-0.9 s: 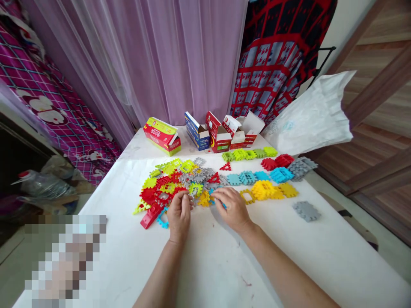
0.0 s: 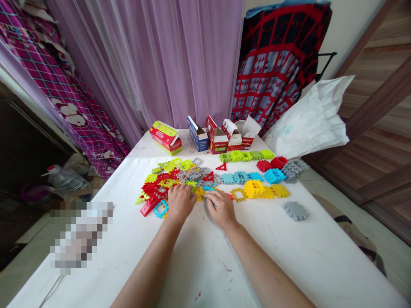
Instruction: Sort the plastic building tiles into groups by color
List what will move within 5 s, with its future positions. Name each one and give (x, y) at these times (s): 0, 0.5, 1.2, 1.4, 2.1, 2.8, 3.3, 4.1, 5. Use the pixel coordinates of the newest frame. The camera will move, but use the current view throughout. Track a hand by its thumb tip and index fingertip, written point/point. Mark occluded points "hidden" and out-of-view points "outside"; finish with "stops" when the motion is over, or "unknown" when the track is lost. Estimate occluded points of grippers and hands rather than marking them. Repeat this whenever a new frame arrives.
lime green window tile: (191, 185) (188, 182) (199, 195) (199, 197) (197, 197) (204, 210) (242, 151) (236, 154) (236, 155)
left hand: (195, 194)/(194, 191) (187, 185)/(186, 179) (200, 200)/(195, 188) (198, 198)/(195, 190) (194, 197)/(193, 189) (203, 201)/(200, 198) (200, 205)/(200, 196) (200, 203)/(200, 196) (198, 202)/(202, 198)
right hand: (209, 198)/(203, 197) (209, 198)/(203, 197) (207, 200)/(205, 188) (208, 199)/(204, 190) (207, 202)/(204, 195) (210, 216)/(204, 203) (246, 157)/(240, 146) (242, 155)/(234, 147) (197, 197)/(187, 196)

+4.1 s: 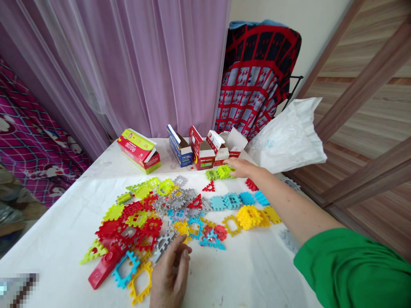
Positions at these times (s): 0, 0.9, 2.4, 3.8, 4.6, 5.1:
lime green solid tile: hidden hidden (117, 207) hidden (132, 193) (175, 227)
left hand: (186, 254)/(185, 239) (184, 255)/(188, 244) (146, 211)/(147, 203) (140, 193)/(137, 193) (144, 192)/(139, 188) (167, 221)/(171, 222)
right hand: (231, 173)/(222, 163) (184, 271)/(167, 273) (209, 236)/(203, 231) (208, 233)/(201, 230) (209, 233)/(201, 228) (197, 241)/(196, 222)

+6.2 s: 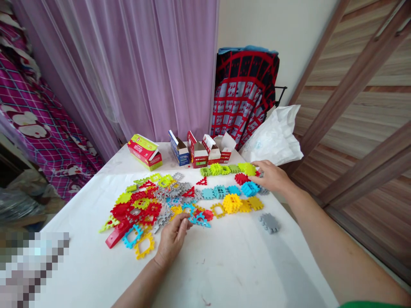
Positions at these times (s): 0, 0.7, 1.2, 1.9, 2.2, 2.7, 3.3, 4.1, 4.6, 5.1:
lime green solid tile: (249, 169) (244, 164) (243, 166) (235, 168) (244, 167) stops
pile of mixed-color tiles: (152, 207) (152, 207) (152, 207) (152, 207) (152, 207) (152, 207) (152, 207) (160, 209) (163, 211) (159, 214)
right hand: (250, 176)/(250, 165) (247, 166)/(243, 158) (247, 170)/(239, 160) (237, 167)/(229, 159) (209, 186)/(202, 183) (182, 223)/(181, 213) (185, 218)/(182, 210) (183, 183)/(188, 180) (177, 173)/(181, 171) (175, 182)/(176, 183)

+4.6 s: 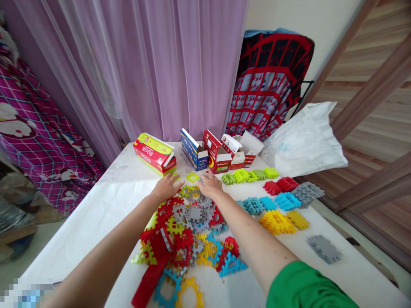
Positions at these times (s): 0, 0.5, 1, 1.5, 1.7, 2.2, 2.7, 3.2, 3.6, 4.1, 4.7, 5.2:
red square frame tile: hidden hidden hidden hidden hidden hidden hidden hidden hidden hidden (175, 268) (230, 279)
pile of mixed-color tiles: (182, 227) (180, 233) (186, 234) stops
left hand: (183, 183)/(182, 180) (183, 197)/(181, 195) (184, 298)/(167, 254) (183, 290)/(176, 268) (181, 290)/(175, 275) (174, 294)/(173, 281) (167, 289)/(170, 274) (144, 300)/(156, 270) (184, 290)/(183, 267) (166, 284)/(165, 258) (181, 276)/(181, 268) (231, 290)/(215, 283)
right hand: (197, 181)/(199, 177) (198, 194)/(196, 193) (232, 273)/(225, 253) (234, 269)/(227, 250) (239, 270)/(229, 251) (239, 269)/(230, 249) (241, 273)/(230, 253) (242, 274)/(232, 254) (243, 275)/(233, 256) (243, 277)/(233, 259) (244, 277)/(235, 260) (237, 293)/(240, 261)

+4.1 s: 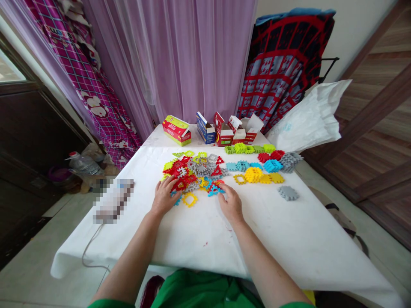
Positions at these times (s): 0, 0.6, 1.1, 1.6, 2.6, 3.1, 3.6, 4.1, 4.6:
red square frame tile: hidden (183, 177) (211, 186) (211, 188) (210, 189) (211, 189) (217, 182) (232, 156) (230, 158)
left hand: (179, 190)/(179, 180) (185, 177)/(187, 182) (208, 186)/(203, 189) (209, 190)/(207, 192) (208, 190)/(207, 194) (209, 191)/(207, 195) (206, 186)/(207, 193) (200, 181)/(206, 190) (200, 181)/(206, 190)
right hand: (221, 193)/(218, 186) (221, 193)/(218, 186) (214, 194)/(219, 181) (218, 193)/(216, 184) (218, 194)/(216, 188) (218, 196)/(210, 189) (219, 185)/(214, 171) (234, 160)/(229, 154) (235, 160)/(228, 155)

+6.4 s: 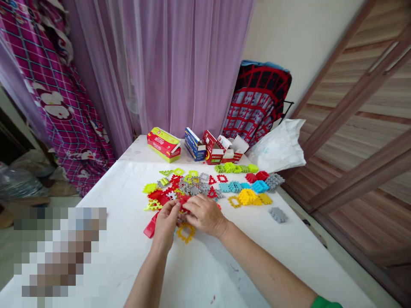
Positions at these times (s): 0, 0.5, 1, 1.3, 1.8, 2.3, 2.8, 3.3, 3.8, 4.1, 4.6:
red window tile: (184, 204) (195, 218) (220, 175) (222, 176) stops
red toothed tile: hidden hidden hidden hidden hidden hidden (176, 180) (176, 185) (177, 192) (180, 201) (186, 201)
left hand: (182, 201)/(180, 203) (193, 207)/(191, 213) (197, 207)/(197, 209) (201, 210)/(200, 213) (201, 212)/(200, 213) (201, 211)/(200, 213) (162, 198)/(167, 202) (155, 199)/(161, 202) (180, 199)/(174, 196) (181, 200)/(179, 203) (185, 201)/(183, 206)
right hand: (186, 213)/(181, 210) (201, 224)/(188, 211) (223, 182)/(217, 172) (227, 180)/(220, 173) (226, 182)/(220, 175) (227, 179)/(220, 173) (190, 179)/(187, 177) (178, 191)/(174, 184) (175, 185)/(176, 185) (180, 191)/(184, 200) (192, 209)/(183, 195)

